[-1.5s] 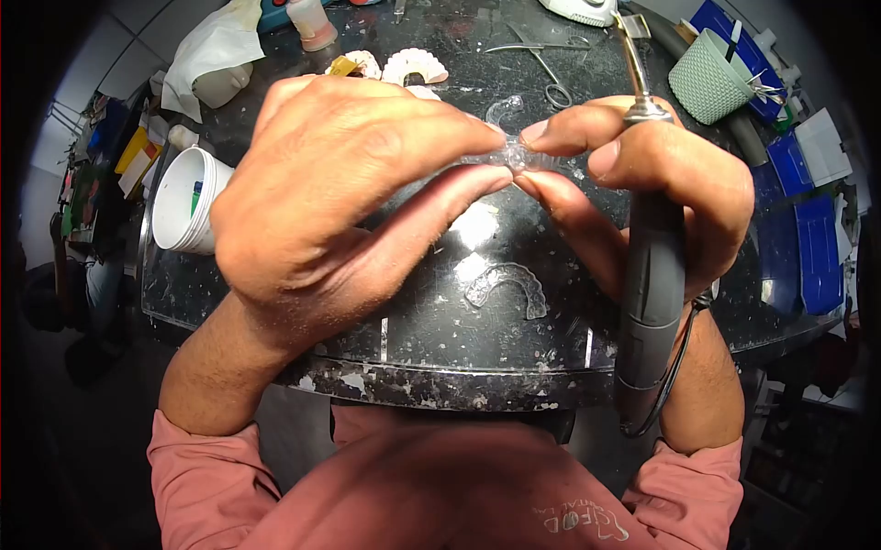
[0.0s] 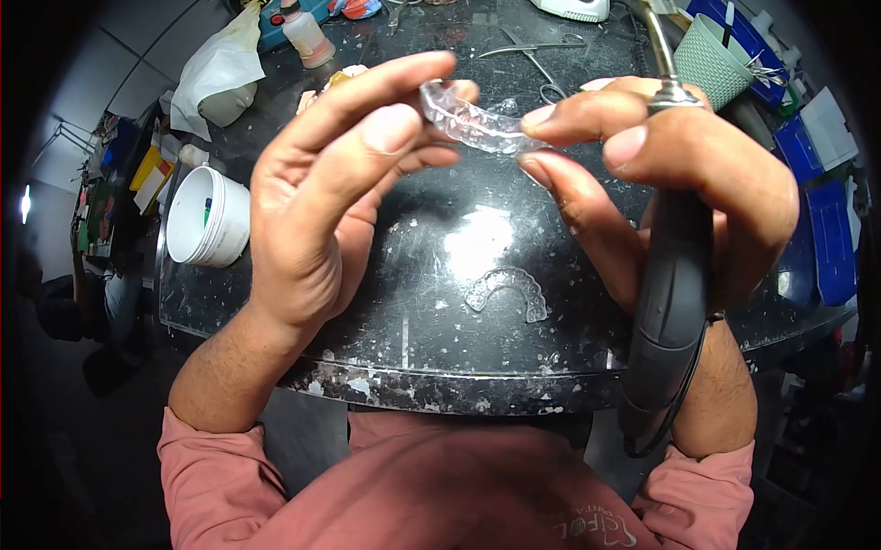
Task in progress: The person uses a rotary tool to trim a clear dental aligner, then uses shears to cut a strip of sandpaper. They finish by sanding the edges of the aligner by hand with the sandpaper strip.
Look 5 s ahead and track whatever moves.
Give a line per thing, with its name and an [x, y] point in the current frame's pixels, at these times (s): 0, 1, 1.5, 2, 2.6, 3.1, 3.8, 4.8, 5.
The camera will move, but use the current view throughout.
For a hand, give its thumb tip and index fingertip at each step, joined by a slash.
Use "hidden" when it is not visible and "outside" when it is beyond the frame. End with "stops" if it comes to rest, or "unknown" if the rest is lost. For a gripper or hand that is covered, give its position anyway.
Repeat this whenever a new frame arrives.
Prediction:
grey rotary tool handpiece: [672, 282] [658, 271] [673, 281] [708, 244] [620, 255] [619, 256] [676, 243] [602, 277] [595, 274]
clear dental aligner: [479, 129] [464, 154] [464, 154] [461, 134] [441, 126] [449, 116] [453, 151] [463, 131] [452, 130]
left hand: [394, 131]/[414, 62] [355, 130]/[383, 76] [382, 135]/[407, 38] [382, 128]/[400, 50] [385, 154]/[373, 35] [391, 171]/[366, 40] [379, 138]/[415, 61] [436, 218]/[401, 150] [439, 220]/[396, 161]
right hand: [533, 174]/[619, 150] [535, 182]/[614, 140] [543, 175]/[640, 127] [683, 226]/[666, 74] [540, 224]/[596, 146] [519, 256]/[563, 172] [539, 166]/[602, 74] [506, 302]/[584, 200] [504, 268]/[569, 161]

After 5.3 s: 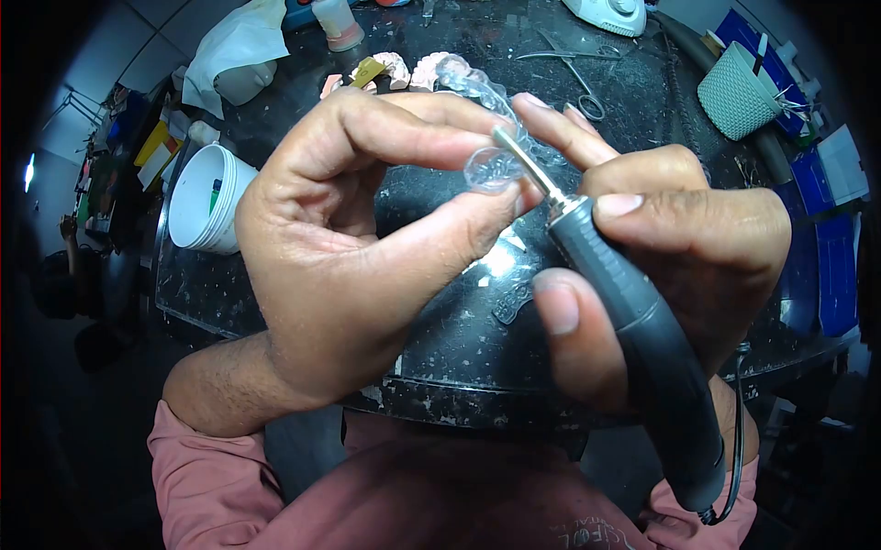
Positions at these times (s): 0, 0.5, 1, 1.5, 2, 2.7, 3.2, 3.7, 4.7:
grey rotary tool handpiece: [641, 323] [612, 354] [675, 345] [660, 355] [663, 363] [657, 377] [655, 387] [675, 395] [683, 380]
clear dental aligner: [502, 124] [501, 125] [532, 129] [536, 158] [536, 161] [539, 162] [541, 169] [541, 181] [556, 123]
left hand: [495, 216]/[477, 164] [468, 195]/[459, 161] [500, 218]/[492, 137] [521, 225]/[538, 119] [517, 227]/[531, 117] [529, 244]/[539, 120] [530, 261]/[543, 132] [510, 246]/[533, 149] [487, 229]/[521, 150]
right hand: [536, 297]/[611, 200] [470, 335]/[557, 225] [571, 346]/[677, 225] [549, 290]/[657, 215] [533, 293]/[628, 233] [540, 312]/[634, 316] [533, 325]/[626, 337] [545, 327]/[673, 299] [565, 335]/[674, 270]

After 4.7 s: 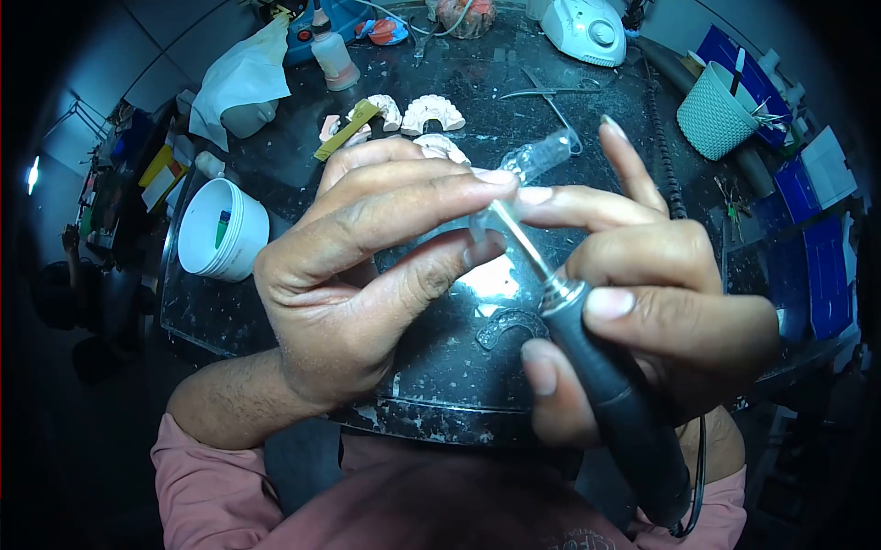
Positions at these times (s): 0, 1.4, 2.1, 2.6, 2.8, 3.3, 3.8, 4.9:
grey rotary tool handpiece: [615, 389] [600, 382] [616, 367] [635, 345] [645, 339] [653, 337] [647, 340] [623, 373]
clear dental aligner: [516, 176] [489, 171] [491, 175] [502, 184] [508, 183] [507, 187] [504, 183] [502, 167]
left hand: [461, 268]/[485, 202] [463, 264]/[437, 216] [468, 261]/[427, 202] [463, 261]/[431, 195] [462, 270]/[437, 203] [450, 262]/[429, 198] [457, 269]/[439, 213] [471, 276]/[429, 200]
right hand: [520, 354]/[590, 301] [496, 347]/[569, 281] [512, 332]/[590, 259] [534, 320]/[611, 245] [548, 314]/[624, 238] [558, 311]/[632, 238] [545, 329]/[619, 247] [504, 384]/[617, 254]

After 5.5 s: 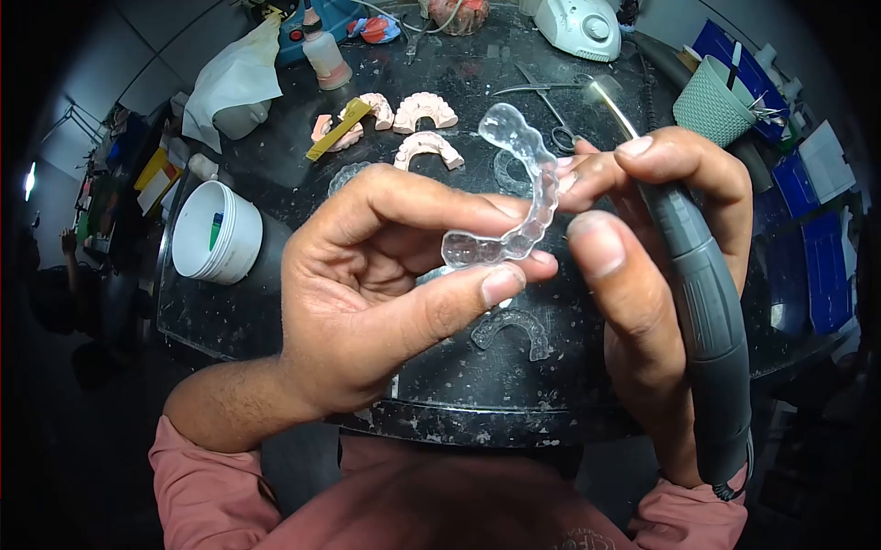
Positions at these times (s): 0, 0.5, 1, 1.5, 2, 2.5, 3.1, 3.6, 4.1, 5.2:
grey rotary tool handpiece: [702, 289] [688, 293] [672, 309] [608, 385] [611, 392] [608, 394] [618, 397] [604, 386] [611, 373] [686, 295]
clear dental aligner: [534, 206] [499, 204] [493, 222] [505, 224] [503, 219] [503, 222] [502, 225] [496, 270] [483, 275] hidden
clear dental aligner: [509, 169] [509, 169] [509, 169] [509, 169] [509, 169] [509, 169] [509, 169] [509, 169] [509, 169] [498, 253]
left hand: [489, 302]/[478, 222] [469, 247]/[469, 151] [459, 249]/[511, 197] [478, 264]/[505, 183] [480, 267]/[509, 186] [474, 270]/[499, 191] [461, 263]/[491, 193] [469, 261]/[456, 203] [458, 256]/[442, 188] [506, 213]/[517, 204]
right hand: [575, 240]/[634, 127] [534, 261]/[613, 147] [571, 319]/[606, 163] [506, 342]/[582, 270] [498, 382]/[579, 331] [500, 366]/[567, 306] [512, 382]/[589, 294] [514, 375]/[602, 273] [494, 380]/[572, 263] [559, 222]/[603, 154]

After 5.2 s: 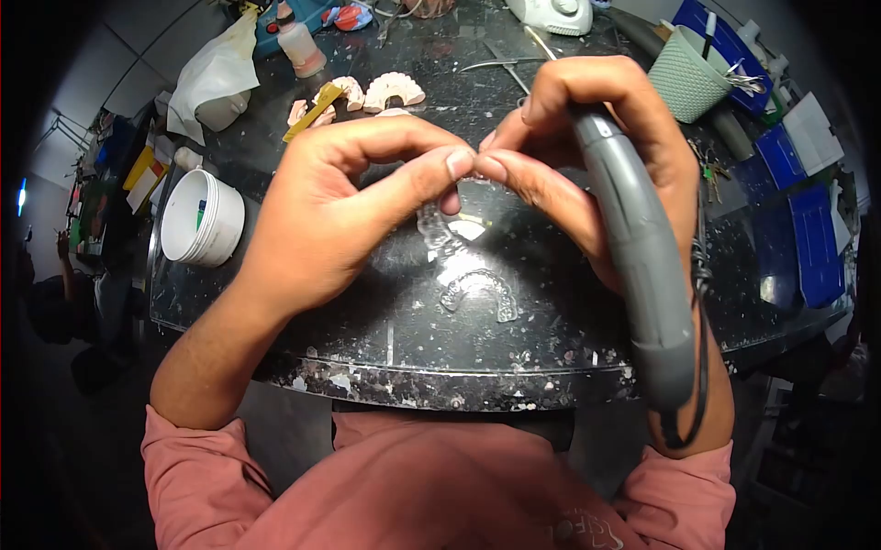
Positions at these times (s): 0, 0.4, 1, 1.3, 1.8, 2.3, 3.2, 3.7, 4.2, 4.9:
grey rotary tool handpiece: [639, 236] [614, 200] [625, 201] [629, 189] [608, 227] [639, 208] [662, 219] [653, 225] [619, 223] [531, 284]
clear dental aligner: [479, 289] [479, 289] [479, 289] [479, 289] [479, 289] [479, 289] [479, 289] [479, 289] [479, 289] [368, 254]
clear dental aligner: [312, 165] [312, 165] [312, 165] [313, 173] [400, 170] [421, 150] [453, 134] [517, 132] [468, 127] [351, 140]
clear dental aligner: [447, 206] [438, 180] [483, 170] [484, 183] stops
left hand: [453, 169]/[468, 163] [423, 173]/[434, 89] [143, 63]/[184, 87] [319, 157]/[300, 134] [410, 193]/[408, 154] [358, 168]/[425, 65] [430, 207]/[444, 85] [452, 174]/[446, 107] [421, 227]/[421, 197] [305, 266]/[311, 238]
right hand: [501, 172]/[536, 103] [486, 151]/[535, 63] [516, 147]/[526, 121] [522, 113]/[543, 98] [473, 189]/[505, 128] [489, 166]/[553, 105] [506, 143]/[561, 90] [540, 119]/[588, 88] [490, 143]/[519, 104] [355, 238]/[421, 199]

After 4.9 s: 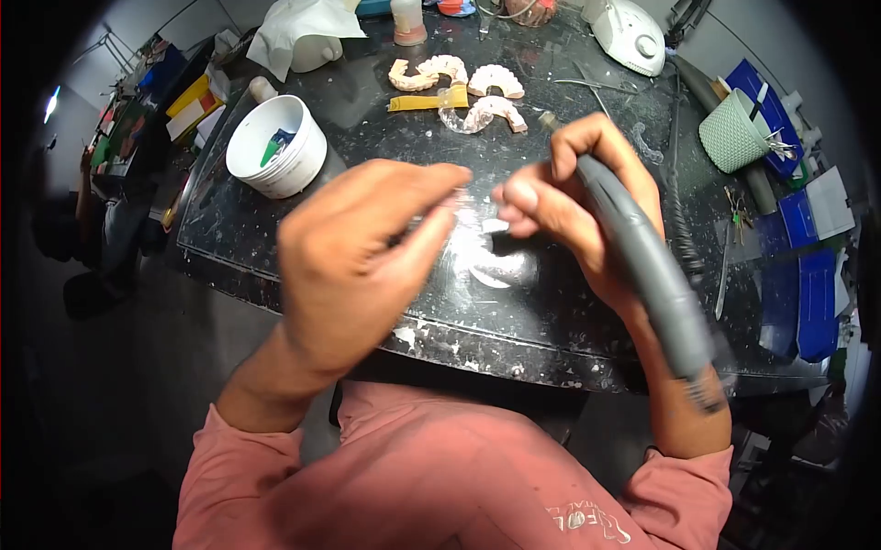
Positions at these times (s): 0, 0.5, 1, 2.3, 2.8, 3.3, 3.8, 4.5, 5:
grey rotary tool handpiece: [644, 254] [698, 270] [726, 234] [729, 255] [734, 228] [721, 208] [709, 277] [746, 253] [764, 250]
clear dental aligner: [479, 213] [525, 211] [541, 201] [535, 200] [437, 113] hidden hidden [563, 168] [577, 178]
clear dental aligner: [458, 114] [458, 114] [458, 114] [458, 114] [458, 114] [465, 118] [500, 130] [581, 165] [602, 178]
left hand: [433, 204]/[457, 178] [517, 187]/[531, 170] [524, 238]/[534, 158] [536, 217]/[542, 154] [420, 124]/[422, 86] [466, 129]/[474, 97] [577, 177]/[580, 161] [540, 203]/[545, 139] [567, 201]/[579, 168]
right hand: [512, 187]/[563, 173] [577, 212]/[634, 175] [608, 190]/[643, 151] [611, 205]/[653, 156] [650, 135]/[673, 126] [653, 127]/[670, 124] [609, 184]/[681, 153] [649, 174]/[680, 139] [670, 189]/[713, 145]

